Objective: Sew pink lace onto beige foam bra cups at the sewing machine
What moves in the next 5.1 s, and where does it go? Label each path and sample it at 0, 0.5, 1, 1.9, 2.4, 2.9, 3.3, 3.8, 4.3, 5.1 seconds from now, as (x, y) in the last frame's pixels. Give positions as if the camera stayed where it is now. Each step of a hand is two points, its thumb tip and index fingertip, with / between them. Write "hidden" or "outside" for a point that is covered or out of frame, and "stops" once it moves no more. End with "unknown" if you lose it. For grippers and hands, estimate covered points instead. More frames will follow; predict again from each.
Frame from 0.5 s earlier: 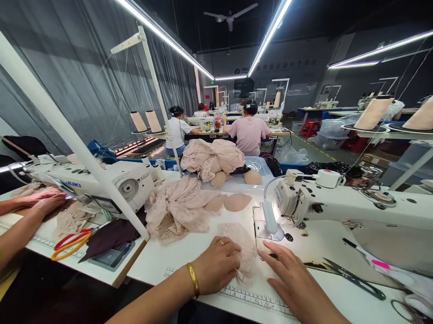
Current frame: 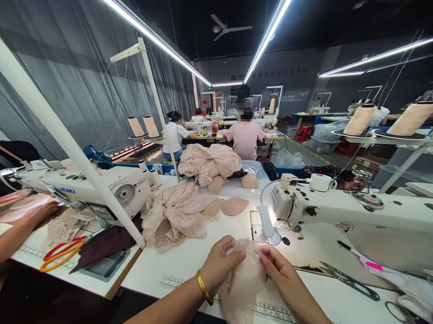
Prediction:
pink lace piece: (242, 279) (252, 278) (246, 271) (247, 277) (253, 282) (266, 308) (248, 238) (256, 251) (255, 248) (264, 248)
beige foam bra cup: (212, 208) (212, 208) (205, 213) (211, 213) (245, 252) (236, 312) (245, 236) (264, 244) (266, 244) (271, 246)
left hand: (249, 254)/(238, 253) (234, 235)/(230, 228) (215, 203)/(212, 202) (216, 206)/(217, 205) (259, 297)/(255, 292) (263, 323)/(267, 268) (243, 246)/(239, 249) (257, 252)/(252, 250) (262, 249)/(258, 249) unknown
right hand: (260, 252)/(257, 261) (266, 246)/(264, 262) (267, 245)/(265, 258) (269, 248)/(265, 258) (271, 253)/(264, 256) (263, 284)/(251, 286) (269, 254)/(255, 250) (278, 247)/(262, 245) (278, 252)/(267, 256) (282, 248)/(272, 249)

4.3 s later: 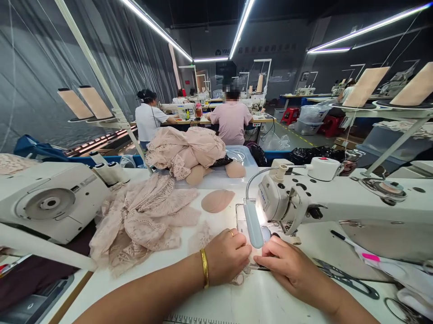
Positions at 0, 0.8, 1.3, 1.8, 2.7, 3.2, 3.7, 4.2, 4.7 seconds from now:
pink lace piece: (240, 257) (251, 254) (254, 251) (253, 247) (223, 320) (232, 322) outside (233, 288) (261, 285)
beige foam bra cup: (253, 257) (259, 256) (260, 254) (260, 254) outside outside outside (236, 311) (268, 284)
right hand: (268, 261)/(255, 267) (271, 252)/(260, 254) (273, 246)/(261, 243) (269, 243)/(262, 247) unknown

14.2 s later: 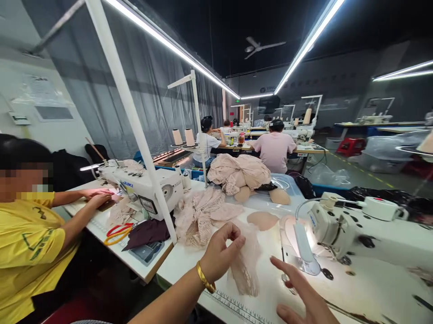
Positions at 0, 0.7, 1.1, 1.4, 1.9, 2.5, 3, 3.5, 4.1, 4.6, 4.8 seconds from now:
pink lace piece: (245, 259) (265, 284) (278, 305) (278, 287) (281, 289) (285, 304) (271, 241) (273, 242) (273, 242) (276, 235) (273, 233)
beige foam bra cup: (262, 220) (262, 220) (262, 220) (270, 219) (273, 241) (276, 311) (294, 262) (304, 265) stops
left hand: (243, 237)/(238, 243) (275, 273)/(274, 267) (272, 269)/(264, 257) (266, 227)/(265, 216) (263, 227)/(263, 231) (289, 303)/(302, 280) (283, 285)/(286, 279) (293, 271)/(289, 271) (299, 271)/(296, 270) (297, 257)/(292, 260) (297, 256)/(292, 259)

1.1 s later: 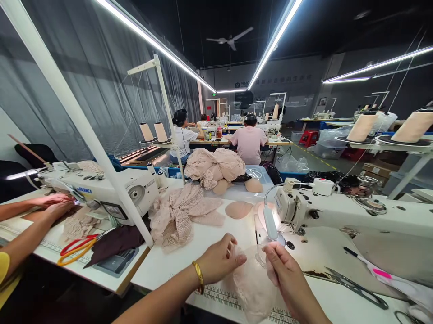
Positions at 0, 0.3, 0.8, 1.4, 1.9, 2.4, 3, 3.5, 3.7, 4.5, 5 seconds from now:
pink lace piece: (252, 283) (252, 268) (254, 269) (256, 282) (245, 228) (248, 228) (248, 228) (251, 222) (248, 221) (244, 216) (242, 249)
beige foam bra cup: (239, 210) (244, 208) (245, 229) (247, 291) (263, 243) (272, 244) (275, 245) (273, 245) (273, 244) (271, 244) (251, 251)
left hand: (246, 254)/(239, 245) (242, 216)/(241, 207) (238, 217)/(238, 220) (260, 280)/(270, 257) (257, 265)/(259, 259) (265, 250)/(261, 252) (269, 249)/(267, 249) (267, 238)/(263, 241) (267, 237)/(264, 240) unknown
right hand: (266, 245)/(264, 257) (270, 240)/(270, 254) (281, 239)/(269, 248) (268, 270)/(265, 276) (278, 252)/(266, 253) (287, 252)/(276, 253) (287, 252)/(277, 253) (288, 246)/(279, 247) (288, 247)/(278, 246) (284, 247)/(278, 250) (269, 254)/(266, 242)

